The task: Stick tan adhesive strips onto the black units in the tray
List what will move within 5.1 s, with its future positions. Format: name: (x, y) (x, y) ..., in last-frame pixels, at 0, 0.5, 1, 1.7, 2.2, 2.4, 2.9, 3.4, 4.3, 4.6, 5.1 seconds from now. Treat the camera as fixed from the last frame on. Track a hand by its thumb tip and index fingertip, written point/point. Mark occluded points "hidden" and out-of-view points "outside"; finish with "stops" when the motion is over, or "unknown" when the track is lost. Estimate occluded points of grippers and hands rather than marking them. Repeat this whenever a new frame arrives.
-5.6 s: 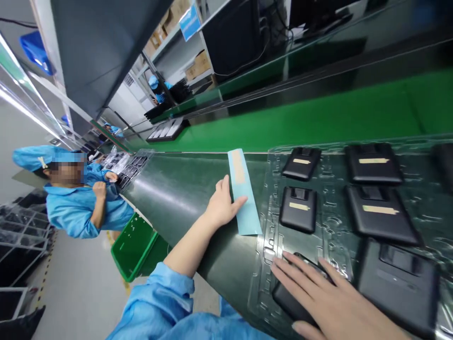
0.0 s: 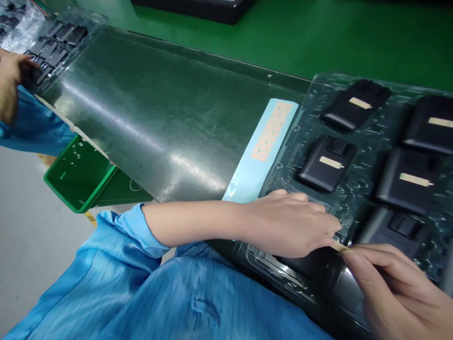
tan adhesive strip: (338, 246) (314, 246) (315, 249) (314, 249) (314, 249) (314, 248) (313, 248) (313, 248) (310, 246) stops
left hand: (334, 240)/(315, 241) (289, 254)/(298, 223) (284, 259)/(298, 225) (286, 255)/(298, 225) (286, 252)/(297, 225) (285, 254)/(295, 225) (285, 256)/(294, 225) (285, 255)/(296, 224) (288, 252)/(297, 224) (288, 263)/(297, 219) (298, 269)/(312, 242)
right hand: (340, 251)/(340, 265) (322, 253)/(320, 268) (318, 249)/(318, 265) (320, 249)/(320, 264) (319, 249)/(320, 266) (320, 249)/(319, 264) (318, 248)/(319, 264) (317, 248)/(318, 262) (319, 248)/(328, 267) unknown

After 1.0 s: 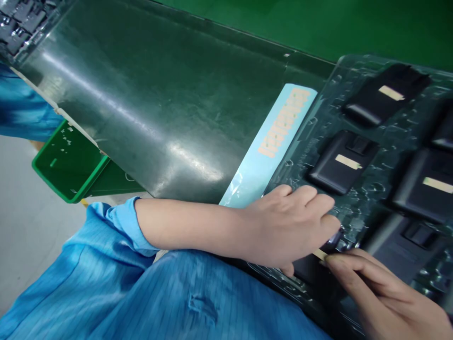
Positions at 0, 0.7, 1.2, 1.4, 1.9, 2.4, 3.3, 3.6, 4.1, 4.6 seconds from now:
tan adhesive strip: (320, 254) (319, 254) (319, 254) (319, 253) (318, 253) (317, 253) (315, 250) (314, 249) (314, 248) hidden
left hand: (285, 262)/(304, 229) (287, 258)/(304, 229) (287, 255)/(303, 229) (287, 257)/(302, 229) (287, 259)/(300, 228) (286, 258)/(302, 228) (289, 255)/(304, 227) (289, 266)/(303, 222) (300, 275)/(317, 247) (301, 272)/(319, 246)
right hand: (325, 256)/(321, 271) (327, 256)/(323, 270) (326, 257)/(323, 272) (326, 256)/(322, 270) (325, 255)/(322, 269) (324, 255)/(321, 267) (327, 255)/(333, 273) unknown

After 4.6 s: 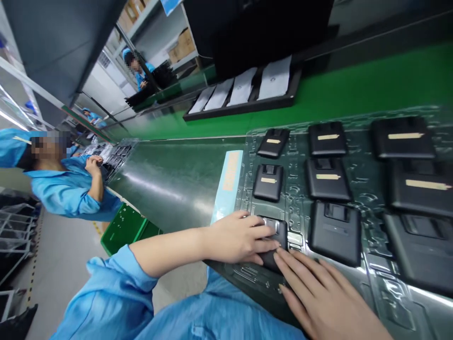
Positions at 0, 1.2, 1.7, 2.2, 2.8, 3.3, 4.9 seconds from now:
light blue backing sheet of adhesive strips: (228, 189) (228, 189) (228, 189) (228, 189) (233, 193) (234, 204) (233, 188)
left hand: (264, 264)/(277, 244) (271, 186)/(278, 184) (272, 185)/(279, 181) (271, 185)/(280, 180) (239, 197)/(224, 177) (230, 199)/(222, 179) (242, 171)/(215, 142)

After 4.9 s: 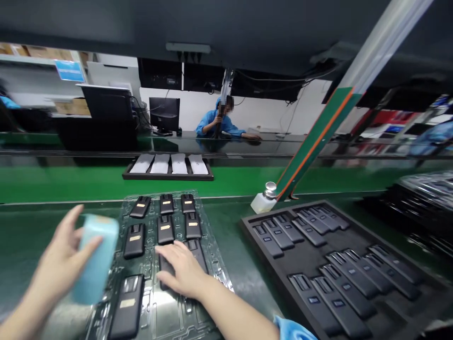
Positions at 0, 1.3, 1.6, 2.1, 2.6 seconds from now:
light blue backing sheet of adhesive strips: (96, 253) (162, 266) (164, 267) (134, 277) (137, 257)
left hand: (103, 234)/(83, 209) (163, 255)/(167, 250) (168, 260)/(169, 250) (131, 263)/(129, 236) (164, 294)/(168, 250)
right hand: (156, 274)/(153, 249) (166, 252)/(165, 251) (169, 255)/(165, 258) (166, 251)/(177, 264) (170, 261)/(180, 268)

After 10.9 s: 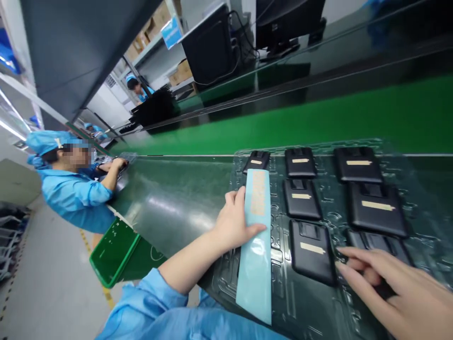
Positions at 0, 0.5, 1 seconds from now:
light blue backing sheet of adhesive strips: (256, 238) (304, 264) (336, 267)
left hand: (260, 228)/(241, 188) (317, 245)/(298, 191) (357, 269)/(360, 249)
right hand: (341, 264)/(338, 255) (361, 256)/(363, 224) (383, 261)/(368, 259)

